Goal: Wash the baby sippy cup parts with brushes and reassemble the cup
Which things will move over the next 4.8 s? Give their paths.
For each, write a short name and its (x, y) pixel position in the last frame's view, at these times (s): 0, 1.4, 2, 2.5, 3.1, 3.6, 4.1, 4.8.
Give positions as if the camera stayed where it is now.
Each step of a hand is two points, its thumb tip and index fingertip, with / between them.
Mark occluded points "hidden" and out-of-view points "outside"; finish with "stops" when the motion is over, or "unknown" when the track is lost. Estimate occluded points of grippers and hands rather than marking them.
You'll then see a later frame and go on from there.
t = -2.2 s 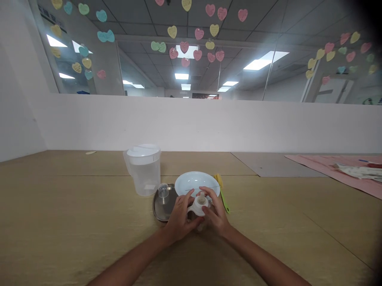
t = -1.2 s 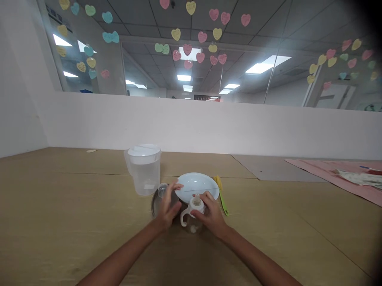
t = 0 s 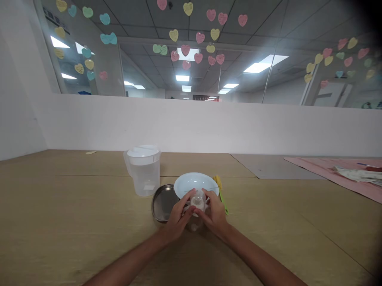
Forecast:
white screw collar ring: (198, 203) (198, 209) (197, 208) (197, 206) (200, 207) (197, 205) (198, 204) (220, 178)
translucent silicone spout: (198, 199) hidden (198, 203) (198, 201) (200, 200) (198, 199) (201, 198) (227, 176)
straw with white weighted ball: hidden hidden hidden hidden hidden hidden (197, 226) (204, 193)
left hand: (193, 207)/(194, 190) (201, 225)/(199, 202) (201, 224)/(197, 202) (201, 223)/(198, 200) (201, 227)/(199, 198) (199, 223)/(195, 194) stops
right hand: (196, 209)/(200, 191) (201, 211)/(203, 192) (210, 201)/(201, 187) (205, 194)/(198, 195) (197, 215)/(199, 202) (205, 197)/(201, 185) (210, 197)/(205, 186) (220, 181)/(219, 172)

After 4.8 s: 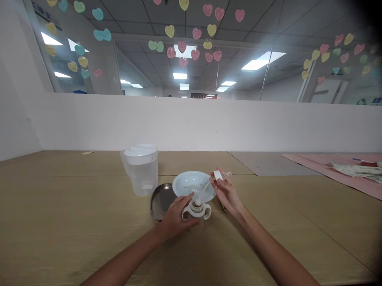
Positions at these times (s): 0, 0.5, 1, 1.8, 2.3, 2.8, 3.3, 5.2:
white screw collar ring: (218, 176) (218, 177) (208, 187) (212, 186) (209, 189) (209, 188) (199, 186) (199, 186)
translucent silicone spout: (226, 174) (225, 174) (211, 182) hidden hidden hidden hidden hidden
clear pitcher with white lid: (143, 169) (143, 169) (143, 169) (143, 169) (150, 166) (157, 163) (161, 167) (140, 168)
yellow sponge brush with green handle: (223, 205) (223, 205) (223, 205) (223, 205) (223, 205) (223, 205) (223, 205) (221, 190)
left hand: (198, 221)/(194, 193) (199, 221)/(195, 194) (199, 221)/(196, 195) (148, 174)/(117, 169) unknown
right hand: (218, 179)/(218, 170) (222, 175)/(220, 171) (204, 190)/(204, 181) (209, 189)/(207, 182) (207, 191)/(212, 173) (212, 189)/(210, 178) (213, 186)/(212, 177) (221, 193)/(221, 191)

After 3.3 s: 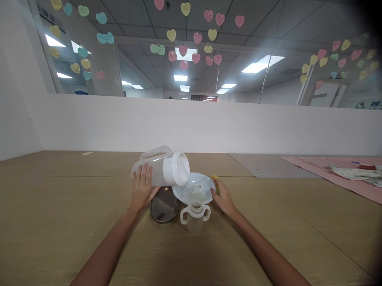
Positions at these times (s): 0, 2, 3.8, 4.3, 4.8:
straw with white weighted ball: hidden hidden hidden (182, 183) (169, 200)
clear pitcher with white lid: (161, 169) (141, 169) stops
yellow sponge brush with green handle: (215, 181) (220, 192) (214, 178) (212, 176) (209, 177)
left hand: (161, 186)/(151, 167) (154, 180)/(125, 169) unknown
right hand: (213, 188)/(211, 180) (220, 195)/(220, 193) (221, 187)/(219, 191) stops

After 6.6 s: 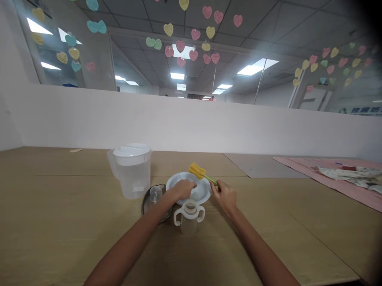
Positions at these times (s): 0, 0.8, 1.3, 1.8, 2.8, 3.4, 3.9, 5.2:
white screw collar ring: (181, 189) (160, 191) (194, 189) (191, 191) (183, 193) (183, 186) (183, 178) (152, 210)
left hand: (191, 188)/(196, 188) (162, 189)/(167, 186) (193, 186)/(197, 187) (194, 196)/(198, 194) (167, 193)/(166, 192) (185, 198)/(186, 195) (182, 183)/(180, 181) unknown

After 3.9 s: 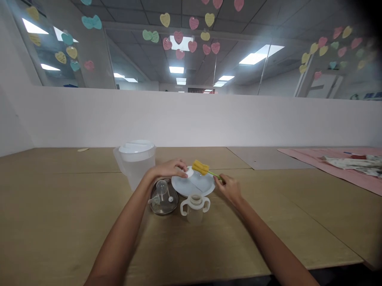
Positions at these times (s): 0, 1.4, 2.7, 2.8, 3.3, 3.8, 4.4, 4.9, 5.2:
clear sippy cup with white handles: (195, 208) (195, 208) (194, 161) (188, 161) (185, 169) (205, 180) (201, 209) stops
white screw collar ring: (189, 172) (160, 203) stops
yellow sponge brush with green handle: (210, 172) (212, 171) (223, 165) (208, 170) (204, 178) (219, 183) (219, 184) stops
thin wire straw brush: (196, 188) (196, 188) (196, 188) (196, 188) (196, 188) hidden hidden (192, 178) (196, 160)
right hand: (216, 179)/(220, 184) (217, 177)/(221, 182) (226, 176)/(223, 169) (221, 179)/(217, 173) (212, 181)/(213, 180) (222, 186)/(225, 190) (203, 174)/(202, 177) (193, 176)/(193, 180) (199, 161)/(199, 167)

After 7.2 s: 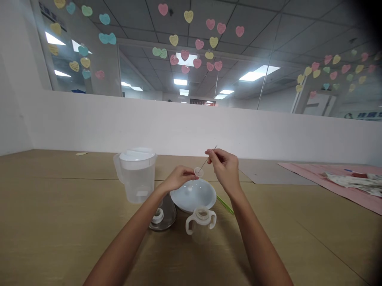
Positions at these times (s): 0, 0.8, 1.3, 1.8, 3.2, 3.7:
white screw collar ring: (158, 215) (158, 215) (158, 215) hidden (160, 217) (170, 191)
straw with white weighted ball: (192, 180) (194, 177) (192, 185) (198, 196) (209, 197) (215, 198)
thin wire straw brush: (207, 159) (201, 163) (269, 143) (208, 171) (190, 196) (190, 196)
left hand: (199, 177)/(198, 182) (200, 169)/(201, 171) (198, 176)/(200, 175) (193, 198)/(194, 201) (165, 212)/(165, 204) (167, 186)/(165, 190)
right hand: (210, 151)/(205, 158) (203, 156)/(200, 157) (292, 139)/(285, 137) (214, 162)/(215, 166) (206, 186)/(207, 181) (207, 188)/(209, 185)

